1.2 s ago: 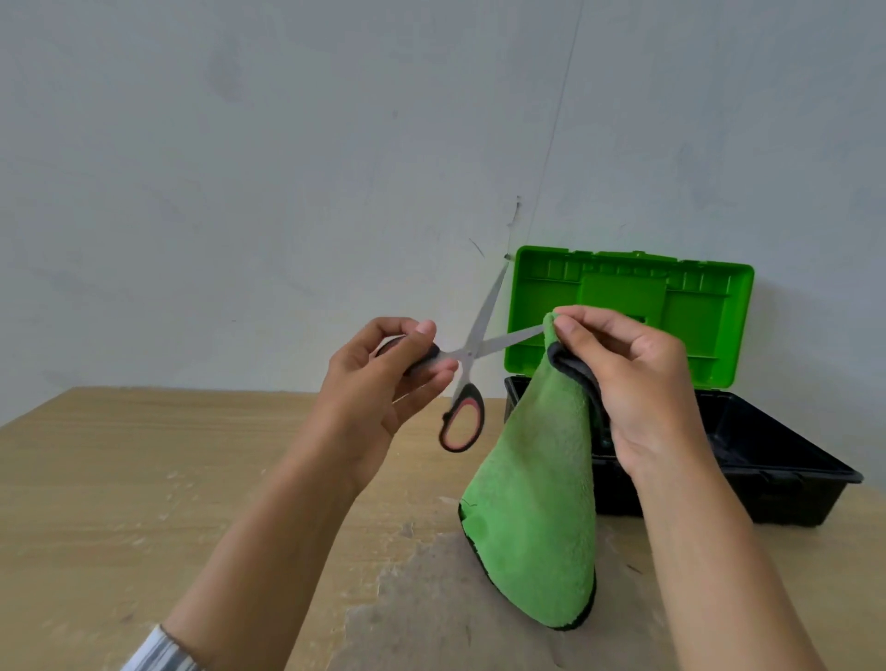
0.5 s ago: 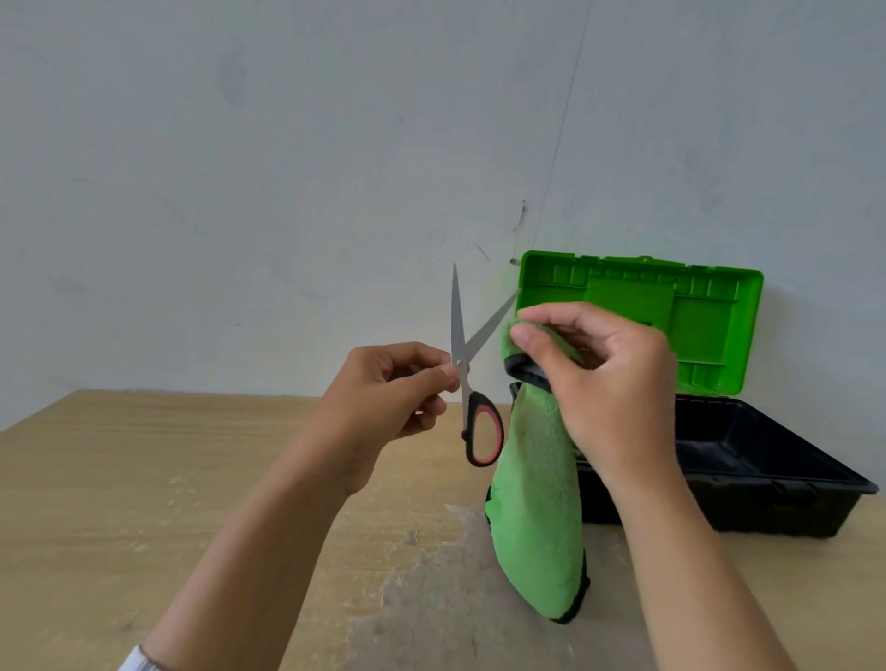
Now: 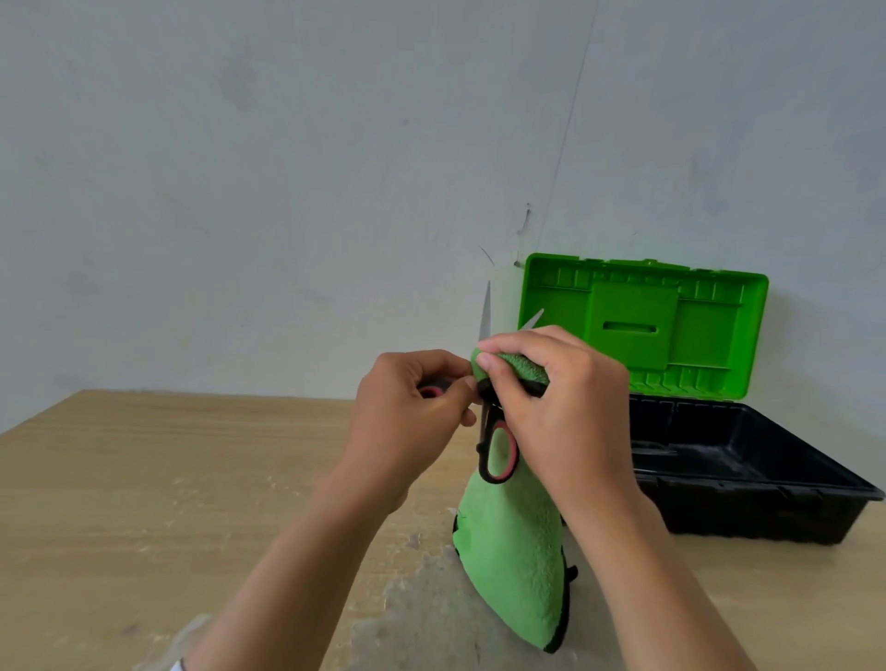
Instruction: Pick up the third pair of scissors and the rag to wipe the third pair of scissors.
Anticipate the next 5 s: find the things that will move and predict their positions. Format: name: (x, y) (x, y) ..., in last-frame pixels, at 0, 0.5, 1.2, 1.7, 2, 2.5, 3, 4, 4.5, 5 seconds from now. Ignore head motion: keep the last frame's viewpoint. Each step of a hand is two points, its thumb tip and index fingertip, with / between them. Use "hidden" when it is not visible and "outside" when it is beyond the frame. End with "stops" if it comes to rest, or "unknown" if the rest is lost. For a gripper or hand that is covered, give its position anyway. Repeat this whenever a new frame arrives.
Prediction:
scissors with red and black handles: (486, 393) (490, 387) (482, 371) (498, 389) (485, 388) (489, 396) (488, 392) (481, 392) (442, 376) (467, 406)
green rag with black trim: (515, 519) (509, 522) (525, 508) (559, 487) (595, 476) (524, 517) (588, 485) (559, 506) (563, 555) (565, 636)
left hand: (472, 377)/(487, 380) (479, 380)/(494, 377) (469, 365)/(479, 368) (481, 391)/(497, 393) (471, 391)/(482, 393) (481, 402)/(485, 405) (475, 399)/(486, 406) (497, 435)/(501, 408) (447, 403)/(466, 407) (457, 398)/(476, 435)
right hand: (487, 354)/(483, 345) (499, 357)/(499, 357) (493, 348)/(496, 340) (588, 316)/(589, 311) (597, 313)/(605, 297) (505, 347)/(508, 341) (632, 313)/(637, 305) (560, 330)/(564, 317) (539, 398)/(537, 385) (483, 550)/(477, 534)

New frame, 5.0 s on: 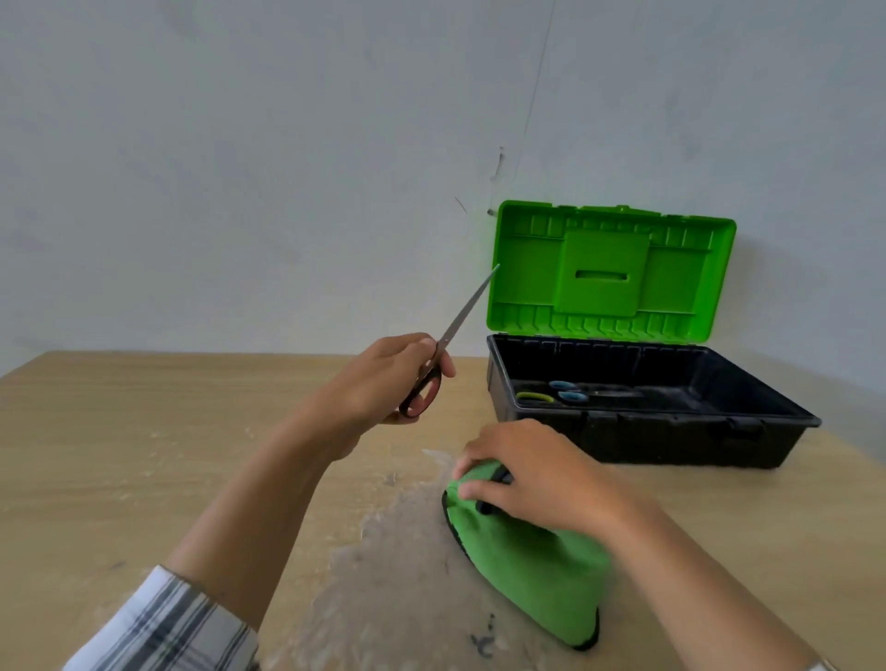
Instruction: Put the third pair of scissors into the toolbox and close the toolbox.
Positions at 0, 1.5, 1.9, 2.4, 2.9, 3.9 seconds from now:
scissors with red and black handles: (438, 351) (632, 399) (622, 397) stops
green rag with black trim: (533, 556) (498, 537) stops
green toolbox lid: (609, 274) (609, 274) (609, 274) (609, 274) (604, 274) (656, 346)
left hand: (428, 344)/(448, 380) (638, 411)/(621, 393) (587, 345)/(584, 339) (501, 369)/(508, 371) (499, 372)/(515, 369) (526, 306)/(515, 364)
right hand: (456, 484)/(451, 471) (641, 514)/(618, 487) (645, 507)/(620, 483) (606, 287)/(600, 268) (597, 221)/(602, 200) (655, 372)/(654, 332)

